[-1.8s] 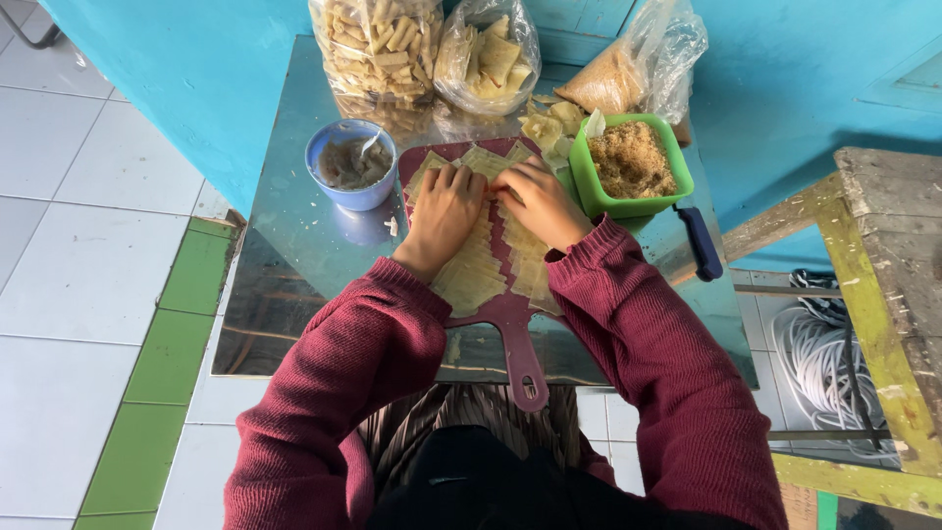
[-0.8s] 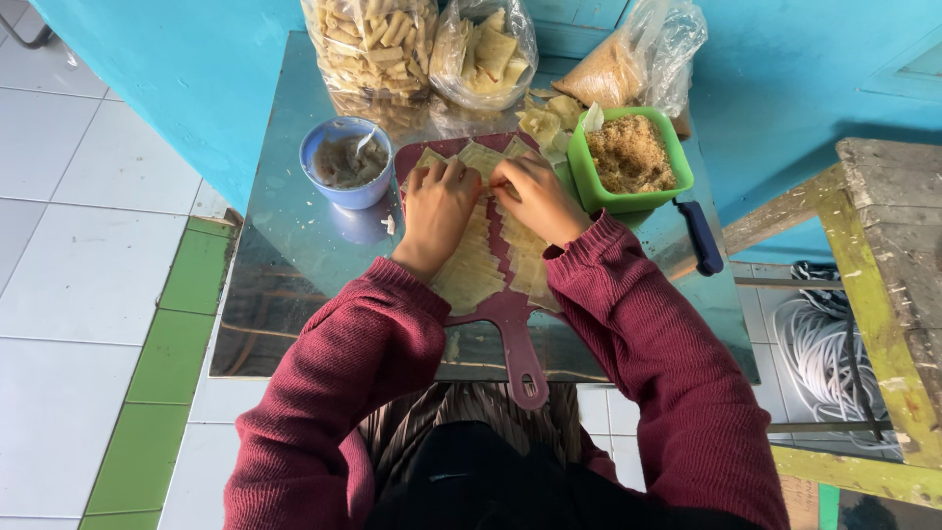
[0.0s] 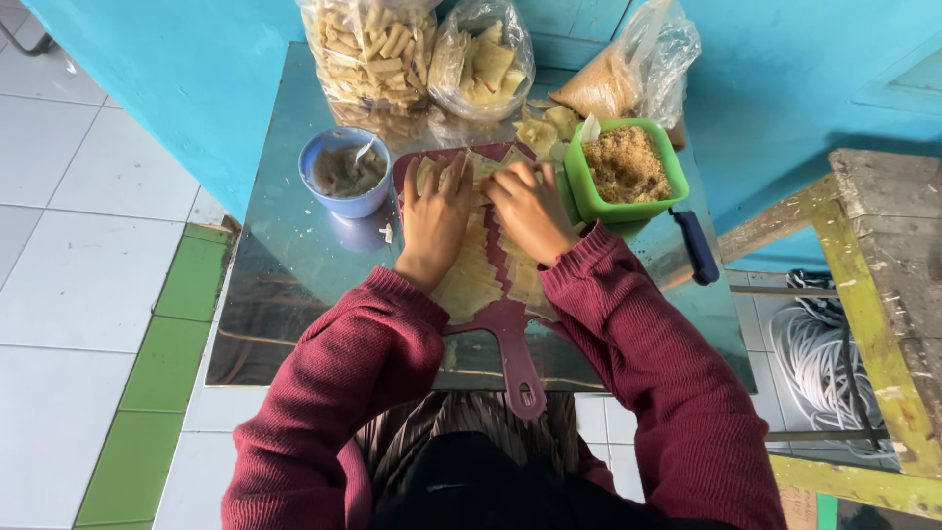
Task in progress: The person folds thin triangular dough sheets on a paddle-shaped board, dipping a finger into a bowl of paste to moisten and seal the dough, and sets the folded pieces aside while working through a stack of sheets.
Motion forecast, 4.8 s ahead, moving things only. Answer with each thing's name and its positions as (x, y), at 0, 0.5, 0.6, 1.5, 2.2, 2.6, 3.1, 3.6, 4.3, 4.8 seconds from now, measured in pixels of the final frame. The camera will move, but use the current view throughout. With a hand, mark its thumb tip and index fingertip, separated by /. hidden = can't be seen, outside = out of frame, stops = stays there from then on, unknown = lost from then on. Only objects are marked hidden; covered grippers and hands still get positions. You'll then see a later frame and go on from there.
thin dough wrapper: (480, 181) (492, 164) (516, 162) hidden hidden hidden hidden hidden hidden hidden
left hand: (463, 196)/(467, 161) (468, 203)/(472, 196) (469, 203)/(473, 193) (479, 201)/(482, 191) (458, 193)/(453, 175) (465, 198)/(445, 183) (472, 201)/(450, 180) (468, 194)/(458, 181) (463, 194)/(454, 185) (462, 192)/(463, 178)
right hand: (500, 199)/(489, 184) (500, 166)/(502, 161) (519, 166)/(522, 161) (610, 161)/(609, 153) (621, 156)/(621, 153) (494, 169)/(499, 167) (491, 189)/(485, 183) (494, 181)/(498, 176) (508, 192)/(515, 184) (501, 191)/(505, 181)

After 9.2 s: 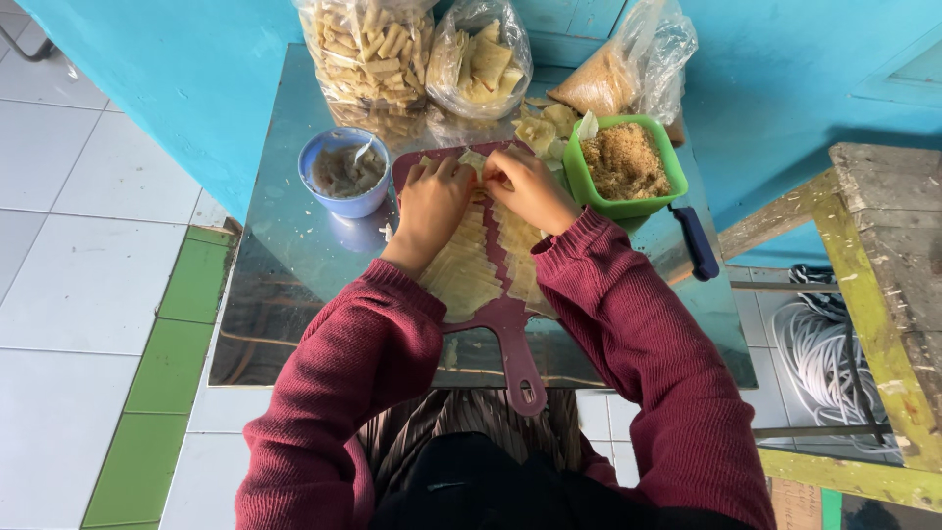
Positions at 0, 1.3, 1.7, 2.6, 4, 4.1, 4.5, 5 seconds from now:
thin dough wrapper: (475, 171) (472, 168) (488, 148) hidden hidden hidden hidden hidden
thin dough wrapper: hidden hidden hidden (488, 173) (479, 221) (482, 221) (482, 222) (490, 215)
left hand: (467, 179)/(465, 179) (453, 176)/(457, 161) (470, 195)/(473, 191) (469, 195)/(474, 185) (474, 223)/(456, 214) (477, 223)/(458, 213) (488, 218)/(475, 207) (504, 211)/(495, 198)
right hand: (487, 185)/(491, 174) (493, 182)/(482, 171) (500, 149)/(496, 143) (626, 151)/(617, 150) (528, 175)/(528, 172) (522, 180)/(521, 175) stops

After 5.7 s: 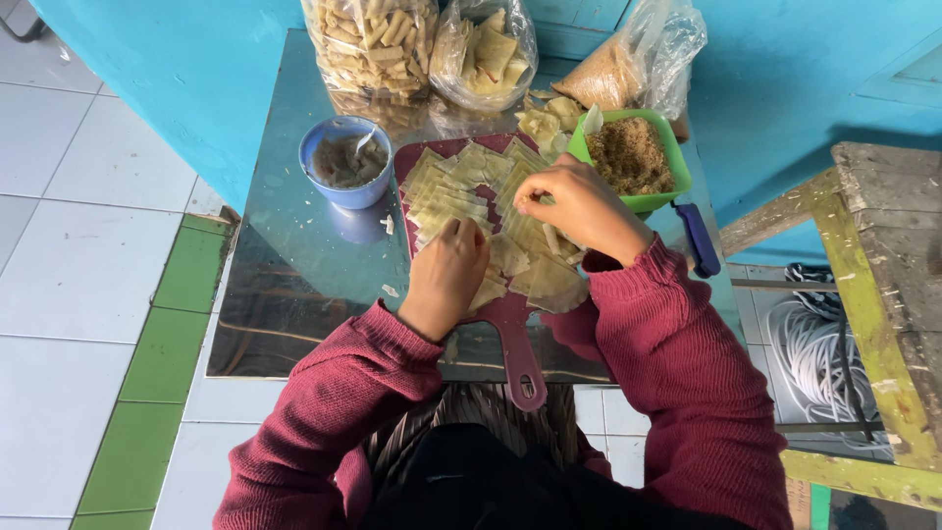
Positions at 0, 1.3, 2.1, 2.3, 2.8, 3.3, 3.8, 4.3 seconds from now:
thin dough wrapper: (499, 258) (491, 278) (492, 268) (491, 269) (489, 266) (495, 266) stops
left hand: (484, 239)/(474, 239) (489, 276)/(471, 248) (491, 273)/(472, 249) (485, 272)/(465, 245) (472, 261)/(459, 232) (480, 260)/(476, 237) (485, 276)/(489, 259) (488, 281)/(490, 271)
right hand: (523, 211)/(521, 205) (497, 272)/(487, 257) (520, 244)/(516, 234) (622, 162)/(619, 158) (638, 154)/(644, 158) (555, 228)/(558, 227) (521, 264)/(533, 258) (514, 262)/(524, 254)

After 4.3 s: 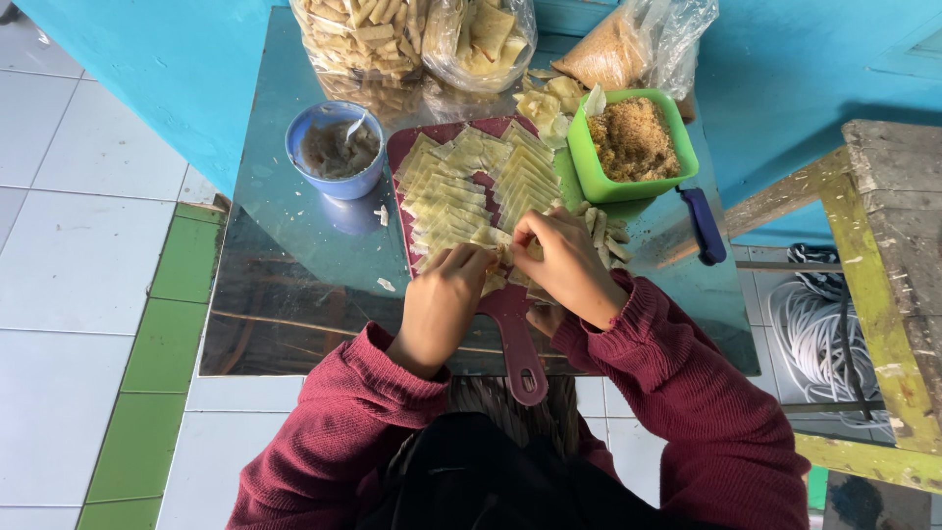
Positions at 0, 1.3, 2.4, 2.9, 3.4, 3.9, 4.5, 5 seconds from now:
left hand: (488, 270)/(489, 259) (492, 260)/(480, 247) (477, 282)/(491, 258) (478, 247)/(472, 238) (476, 256)/(472, 240) (482, 242)/(477, 232) (480, 256)/(476, 243) (477, 255)/(473, 239)
right hand: (514, 250)/(523, 241) (510, 253)/(506, 234) (517, 258)/(495, 256) (514, 266)/(494, 242) (499, 250)/(495, 239) (500, 244)/(503, 237) (493, 255)/(498, 243) (489, 248)/(495, 240)

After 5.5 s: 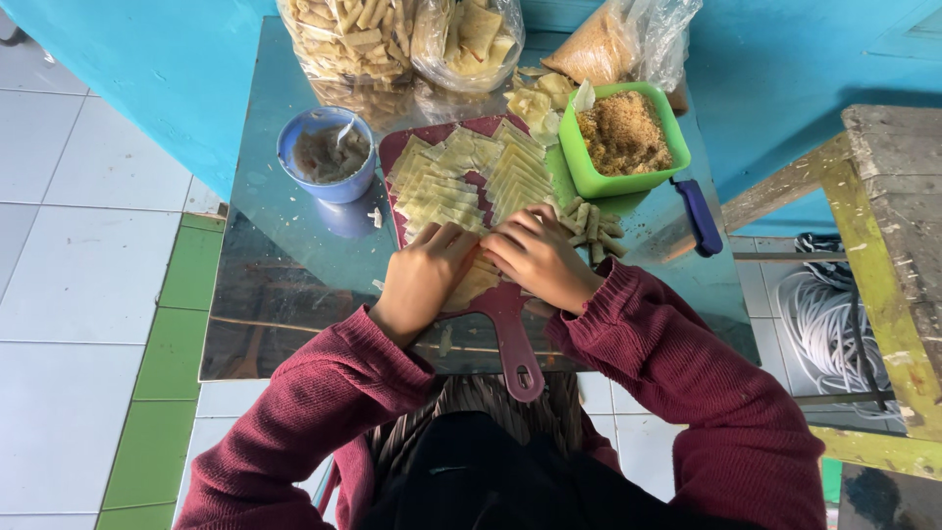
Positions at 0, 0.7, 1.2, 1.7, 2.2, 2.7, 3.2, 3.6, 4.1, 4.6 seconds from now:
thin dough wrapper: (481, 241) (478, 233) (479, 235) (479, 228) (481, 218) (505, 207) hidden hidden hidden hidden
left hand: (470, 256)/(472, 240) (476, 237)/(468, 230) (469, 246)/(467, 231) (462, 244)/(474, 226) (458, 246)/(468, 213) (457, 235)/(474, 194) (449, 235)/(462, 198) (424, 207)/(433, 182) (442, 166)/(440, 155) (458, 163)/(439, 152)
right hand: (489, 253)/(490, 245) (491, 238)/(491, 228) (490, 245)/(488, 237) (492, 231)/(488, 221) (497, 232)/(485, 217) (516, 210)/(509, 192) (629, 150)/(634, 145) (626, 154)/(626, 150) (579, 102)/(584, 103) (476, 162)/(472, 153)

